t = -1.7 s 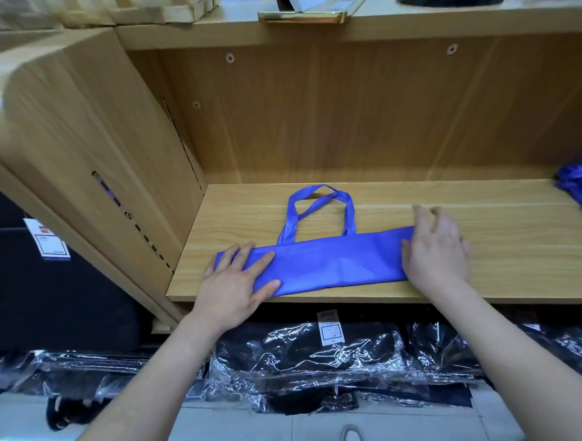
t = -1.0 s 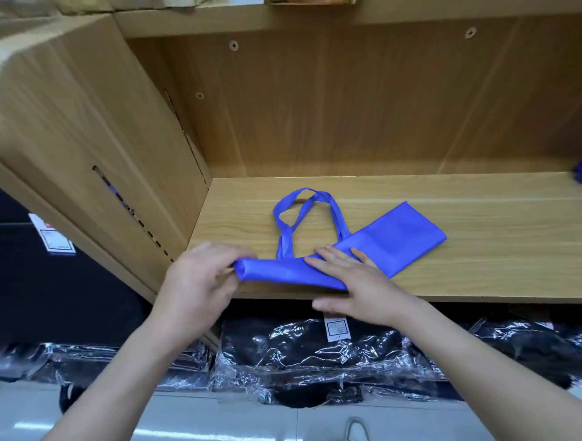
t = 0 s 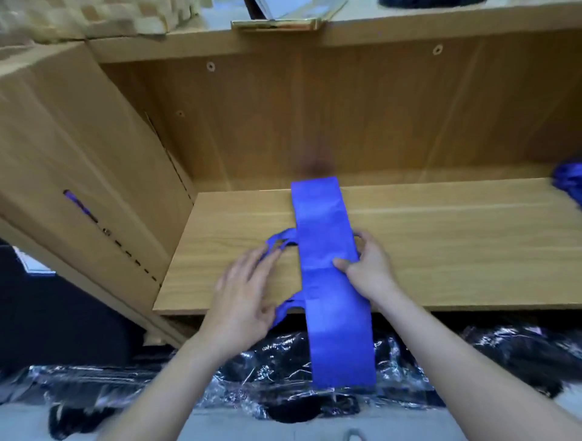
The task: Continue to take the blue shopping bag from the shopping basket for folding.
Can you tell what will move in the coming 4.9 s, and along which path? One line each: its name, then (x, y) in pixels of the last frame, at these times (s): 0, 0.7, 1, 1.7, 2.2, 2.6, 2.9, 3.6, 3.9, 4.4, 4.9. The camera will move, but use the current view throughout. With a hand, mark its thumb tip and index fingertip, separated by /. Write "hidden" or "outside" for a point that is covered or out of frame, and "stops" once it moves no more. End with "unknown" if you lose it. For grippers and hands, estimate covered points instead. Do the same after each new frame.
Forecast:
blue fabric shopping bag: (332, 277) (334, 281) (323, 238) (330, 250) (340, 276) (336, 259) (337, 260) (344, 260) (343, 253) (373, 249) (368, 256)
left hand: (274, 310)/(278, 254) (311, 283)/(316, 277) (312, 261)/(297, 267) (337, 284)/(333, 256) (334, 335)/(340, 277) (333, 295)/(336, 276) (331, 256)/(312, 248) (346, 268)/(339, 247) (344, 269)/(338, 247) (281, 254)/(277, 253) (266, 249)/(249, 252)
right hand: (332, 262)/(340, 234) (347, 257)/(336, 269) (339, 263)/(339, 258) (342, 266)/(345, 244) (327, 240)/(335, 224) (335, 240)/(331, 226) (351, 211)/(325, 234) (375, 203)/(357, 219) (325, 263)/(353, 249) (365, 265)/(384, 239) (353, 267)/(382, 238)

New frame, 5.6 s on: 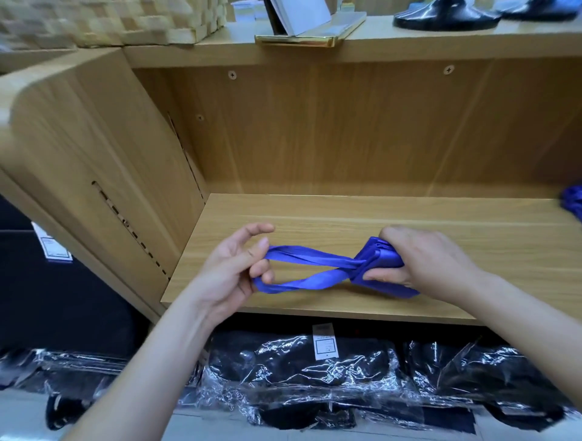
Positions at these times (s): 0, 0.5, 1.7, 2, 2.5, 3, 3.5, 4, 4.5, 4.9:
blue fabric shopping bag: (373, 264) (366, 278) (341, 275) (361, 317) (389, 333) (396, 316) (365, 325) (372, 323) (380, 280) (355, 272)
left hand: (280, 243)/(277, 230) (247, 297)/(277, 296) (316, 257)/(312, 232) (317, 254)/(325, 249) (311, 290)/(345, 224) (290, 249)/(328, 231) (313, 278)/(317, 245) (279, 273)/(284, 240) (338, 301)/(317, 276) (350, 315)/(322, 268)
right hand: (367, 276)/(391, 252) (347, 282)/(369, 257) (329, 286)/(346, 259) (328, 307)/(310, 285) (336, 302)/(336, 314) (365, 288)/(337, 283) (335, 306)/(305, 269) (333, 290)/(327, 291) (376, 246)/(342, 237) (352, 237)/(337, 228)

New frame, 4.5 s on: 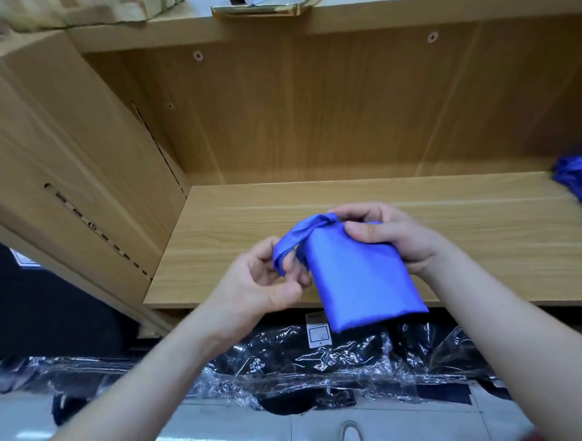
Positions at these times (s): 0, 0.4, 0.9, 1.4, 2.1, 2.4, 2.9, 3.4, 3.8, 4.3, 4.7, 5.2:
blue fabric shopping bag: (359, 273) (334, 264) (322, 260) (330, 238) (333, 224) (330, 221) (329, 243) (333, 248) (331, 247) (327, 242) (338, 240) (353, 234)
left hand: (313, 299)/(292, 273) (329, 311)/(299, 263) (308, 264)/(291, 256) (319, 257)/(306, 248) (322, 252)/(321, 250) (327, 249)/(327, 249) (319, 243)/(324, 249) (305, 234)/(302, 238) (319, 252)/(305, 232) (328, 251)/(322, 242) (341, 245)/(341, 233) (343, 261)/(333, 250)
right hand: (354, 237)/(321, 228) (331, 227)/(316, 218) (315, 257)/(316, 219) (325, 227)/(342, 211) (323, 237)/(340, 208) (320, 242)/(337, 201) (326, 235)/(331, 207) (344, 255)/(333, 268) (330, 230)/(356, 205) (331, 242)/(337, 225) (343, 239)/(345, 231) (382, 227)/(375, 233)

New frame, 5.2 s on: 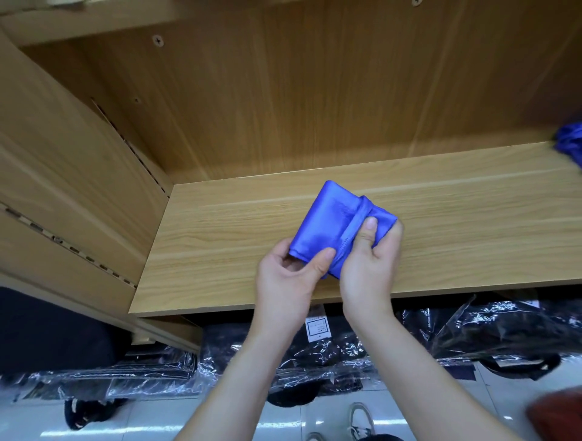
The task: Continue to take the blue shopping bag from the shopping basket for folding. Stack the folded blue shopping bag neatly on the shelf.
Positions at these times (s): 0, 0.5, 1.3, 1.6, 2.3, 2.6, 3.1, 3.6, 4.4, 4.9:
blue fabric shopping bag: (342, 227) (346, 283) outside outside outside outside outside stops
left hand: (332, 257)/(322, 246) (346, 242)/(340, 245) outside outside outside outside outside outside outside outside
right hand: (373, 217)/(365, 224) (349, 245)/(350, 234) outside outside outside outside outside outside outside outside

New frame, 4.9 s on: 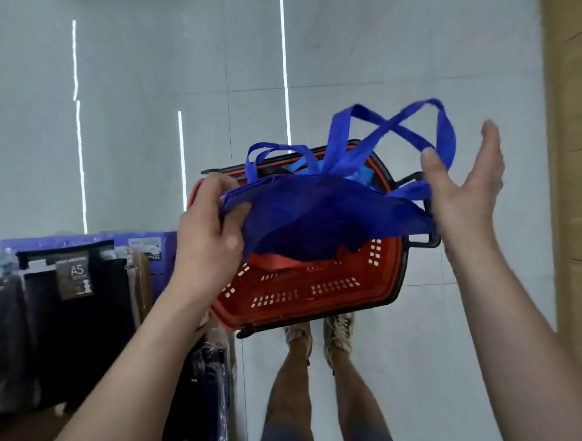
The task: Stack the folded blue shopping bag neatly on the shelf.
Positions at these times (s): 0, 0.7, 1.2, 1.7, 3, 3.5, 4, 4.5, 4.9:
blue fabric shopping bag: (318, 214) (211, 150) (73, 168) hidden hidden hidden hidden hidden hidden
left hand: (242, 199)/(245, 198) (18, 237)/outside outside unknown
right hand: (428, 151)/(483, 124) (371, 203)/(364, 201) (267, 348)/(272, 336) outside/(492, 215) unknown

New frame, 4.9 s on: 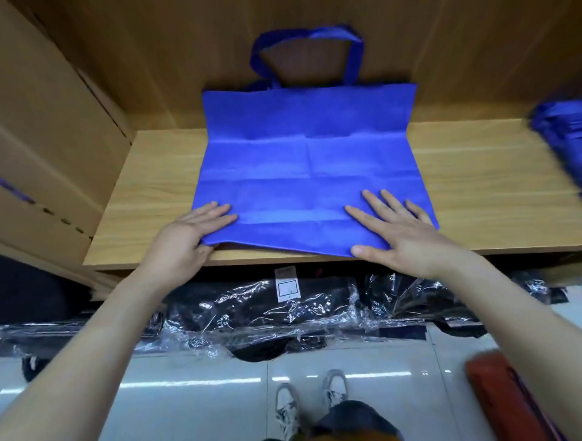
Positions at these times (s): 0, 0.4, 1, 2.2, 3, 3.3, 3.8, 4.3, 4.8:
blue fabric shopping bag: (309, 168) (317, 167) (315, 180) (305, 199) (309, 196) (308, 207) (319, 196) (315, 205) (309, 214)
left hand: (206, 245)/(233, 213) (224, 226)/(211, 238) (228, 230)/(213, 215) (196, 200)/(185, 223) (246, 254)/(243, 205) (224, 259)/(236, 219) (167, 199)/(174, 220) (219, 196)/(209, 173) (198, 226)/(216, 196)
right hand: (358, 251)/(347, 203) (409, 212)/(418, 232) (399, 213)/(413, 208) (407, 196)/(418, 196) (346, 230)/(343, 201) (361, 257)/(349, 213) (419, 209)/(419, 208) (403, 204)/(410, 206) (403, 186)/(406, 176)

